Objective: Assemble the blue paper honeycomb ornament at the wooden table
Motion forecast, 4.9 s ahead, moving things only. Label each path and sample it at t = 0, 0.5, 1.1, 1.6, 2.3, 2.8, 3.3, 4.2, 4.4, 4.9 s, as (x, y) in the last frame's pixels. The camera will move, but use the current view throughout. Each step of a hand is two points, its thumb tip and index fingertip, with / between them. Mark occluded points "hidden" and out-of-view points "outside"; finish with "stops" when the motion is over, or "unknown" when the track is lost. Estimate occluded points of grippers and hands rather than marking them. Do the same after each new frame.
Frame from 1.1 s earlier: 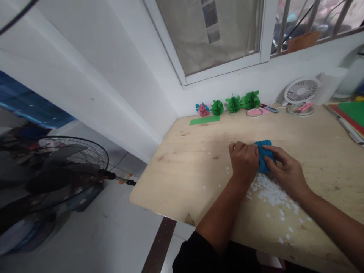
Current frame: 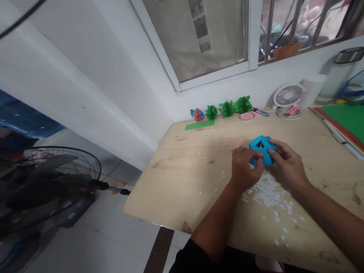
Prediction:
blue paper honeycomb ornament: (262, 151) (262, 150) (262, 150) (262, 151) (262, 150) (262, 151) (261, 156) (258, 159) stops
left hand: (259, 159)/(262, 160) (267, 161)/(262, 156) (268, 162)/(262, 156) (265, 159)/(261, 156) (250, 154)/(256, 153) (261, 156)/(259, 152) (253, 152)/(255, 147) (251, 149)/(252, 150) (250, 149)/(252, 150) (250, 149)/(251, 153)
right hand: (265, 148)/(267, 142) (266, 150)/(268, 141) (264, 151)/(267, 142) (265, 149)/(268, 141) (266, 150)/(268, 141) (264, 151)/(266, 142) (260, 154)/(262, 145) (258, 159)/(255, 150) stops

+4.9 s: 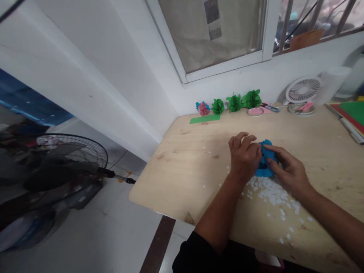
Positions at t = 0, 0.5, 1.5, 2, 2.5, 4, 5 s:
blue paper honeycomb ornament: (266, 159) (266, 156) (273, 149) (275, 148) (272, 147) stops
left hand: (258, 146)/(259, 149) (260, 147)/(261, 145) (267, 156)/(271, 160) (273, 160)/(276, 163) (274, 156)/(274, 156) (271, 156)/(272, 159) (271, 155)/(269, 156)
right hand: (264, 158)/(262, 148) (266, 155)/(265, 146) (274, 147)/(278, 139) (278, 146)/(280, 138) (274, 147)/(277, 138) (272, 148)/(274, 139) (271, 149)/(274, 139)

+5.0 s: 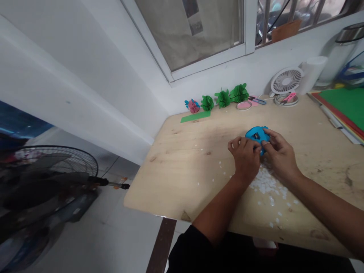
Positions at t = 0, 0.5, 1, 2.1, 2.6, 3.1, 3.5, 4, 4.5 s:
left hand: (260, 147)/(258, 148) (261, 149)/(261, 151) (264, 152)/(263, 150) (260, 148)/(261, 150) (262, 153)/(264, 152) (264, 151)/(259, 145) (264, 150)/(259, 144) stops
right hand: (259, 140)/(261, 131) (262, 139)/(266, 130) stops

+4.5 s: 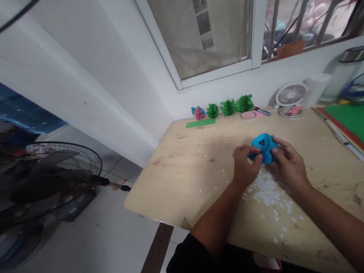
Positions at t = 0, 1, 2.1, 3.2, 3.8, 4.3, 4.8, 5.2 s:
blue paper honeycomb ornament: (264, 148) (262, 149) (263, 149) (262, 150) (261, 151) (258, 152) (256, 155) (258, 157)
left hand: (259, 156)/(261, 153) (258, 158)/(260, 153) (253, 157)/(257, 148) (250, 154)/(263, 150) (248, 158)/(257, 146) (251, 152)/(252, 146) (255, 150)/(248, 149) (253, 154)/(253, 150)
right hand: (269, 147)/(271, 140) (265, 149)/(269, 141) (265, 150)/(270, 140) (265, 150)/(269, 141) (264, 151)/(268, 141) (261, 152)/(265, 142) (258, 155)/(261, 143) (258, 155)/(260, 143)

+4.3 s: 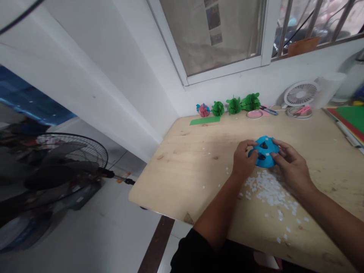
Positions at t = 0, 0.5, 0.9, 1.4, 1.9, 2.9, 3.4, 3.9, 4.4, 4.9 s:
blue paper honeycomb ornament: (264, 152) (261, 154) (263, 156) (263, 158) (265, 159) (268, 154) (273, 150) (269, 150) stops
left hand: (256, 151)/(258, 146) (261, 149)/(254, 148) (259, 153)/(259, 149) (260, 149)/(262, 148) (258, 148)/(262, 149) (259, 153)/(265, 154) (273, 158)/(276, 158) (271, 157)/(270, 156) (271, 157)/(270, 156) (268, 158)/(269, 159)
right hand: (267, 152)/(271, 142) (264, 155)/(267, 143) (264, 154)/(266, 143) (263, 154)/(263, 144) (263, 156)/(260, 147) (270, 150)/(270, 142) (276, 146)/(277, 139) (273, 149)/(273, 139) stops

